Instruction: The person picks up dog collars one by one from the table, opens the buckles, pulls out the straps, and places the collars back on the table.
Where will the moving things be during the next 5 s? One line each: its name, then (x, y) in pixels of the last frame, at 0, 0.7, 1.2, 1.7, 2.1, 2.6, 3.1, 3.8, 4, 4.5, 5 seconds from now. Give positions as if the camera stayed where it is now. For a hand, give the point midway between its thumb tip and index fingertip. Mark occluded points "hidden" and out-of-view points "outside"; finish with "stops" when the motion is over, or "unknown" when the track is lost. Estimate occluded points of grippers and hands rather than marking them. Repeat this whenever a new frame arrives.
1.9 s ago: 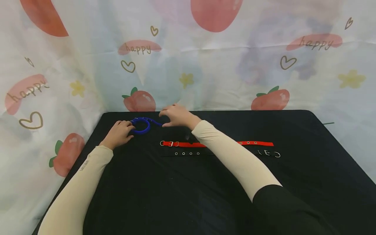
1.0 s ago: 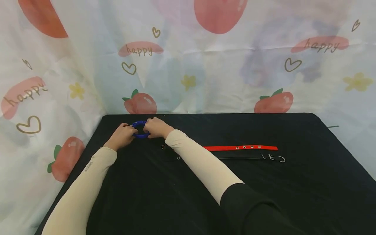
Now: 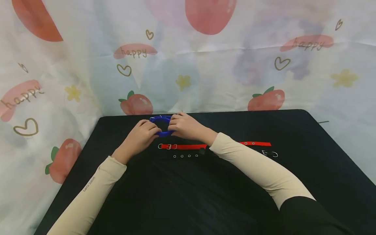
blue dog collar: (162, 126) (187, 133) (189, 132) (193, 134) (195, 135) (197, 142) (197, 141) (200, 143) stops
left hand: (167, 134) (181, 138) (189, 140) (191, 140) (197, 143) (201, 146) (199, 145) (201, 144) (202, 144) (205, 144) (205, 144)
right hand: (177, 133) (204, 141) (202, 140) (209, 139) (208, 140) (209, 142) (213, 140) (211, 142) stops

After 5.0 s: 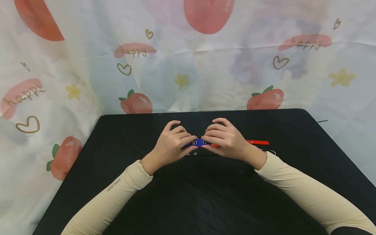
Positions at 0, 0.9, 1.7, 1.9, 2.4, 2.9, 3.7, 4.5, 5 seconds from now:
blue dog collar: (199, 142) (201, 145) (204, 140) (205, 139) (206, 144) (206, 147) stops
left hand: (203, 142) (204, 143) (199, 148) (192, 143) (208, 144) (207, 146) (206, 147) (205, 148) (201, 143)
right hand: (208, 142) (211, 144) (216, 136) (217, 139) (211, 142) (210, 146) (212, 146) (215, 145) (221, 142)

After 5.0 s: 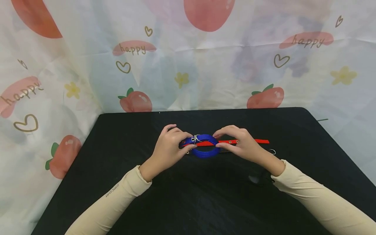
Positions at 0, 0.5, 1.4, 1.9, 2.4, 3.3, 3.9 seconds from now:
right hand: (221, 141) (215, 142) (212, 142) (215, 136) (214, 142) (216, 142) (209, 146)

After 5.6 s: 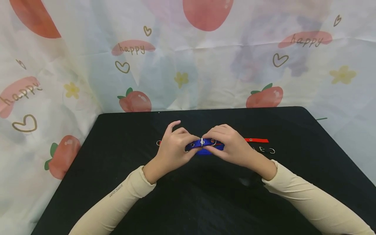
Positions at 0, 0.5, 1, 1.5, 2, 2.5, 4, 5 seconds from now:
right hand: (211, 144) (212, 144) (214, 143) (213, 146) (214, 144) (213, 145) (213, 144) (219, 143)

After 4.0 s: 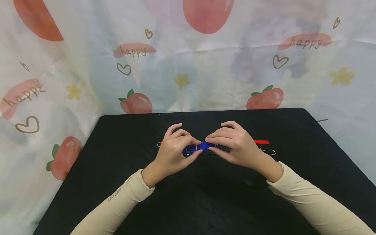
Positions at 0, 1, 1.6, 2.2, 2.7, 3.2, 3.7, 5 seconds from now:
blue dog collar: (202, 147) (207, 150) (208, 149) (199, 163) (200, 164) (202, 157) (200, 140) (213, 131)
left hand: (207, 148) (207, 145) (201, 140) (209, 146) (216, 149) (212, 154) (198, 144) (179, 131)
right hand: (214, 145) (220, 144) (226, 140) (223, 150) (218, 150) (244, 143) (265, 132) (267, 130)

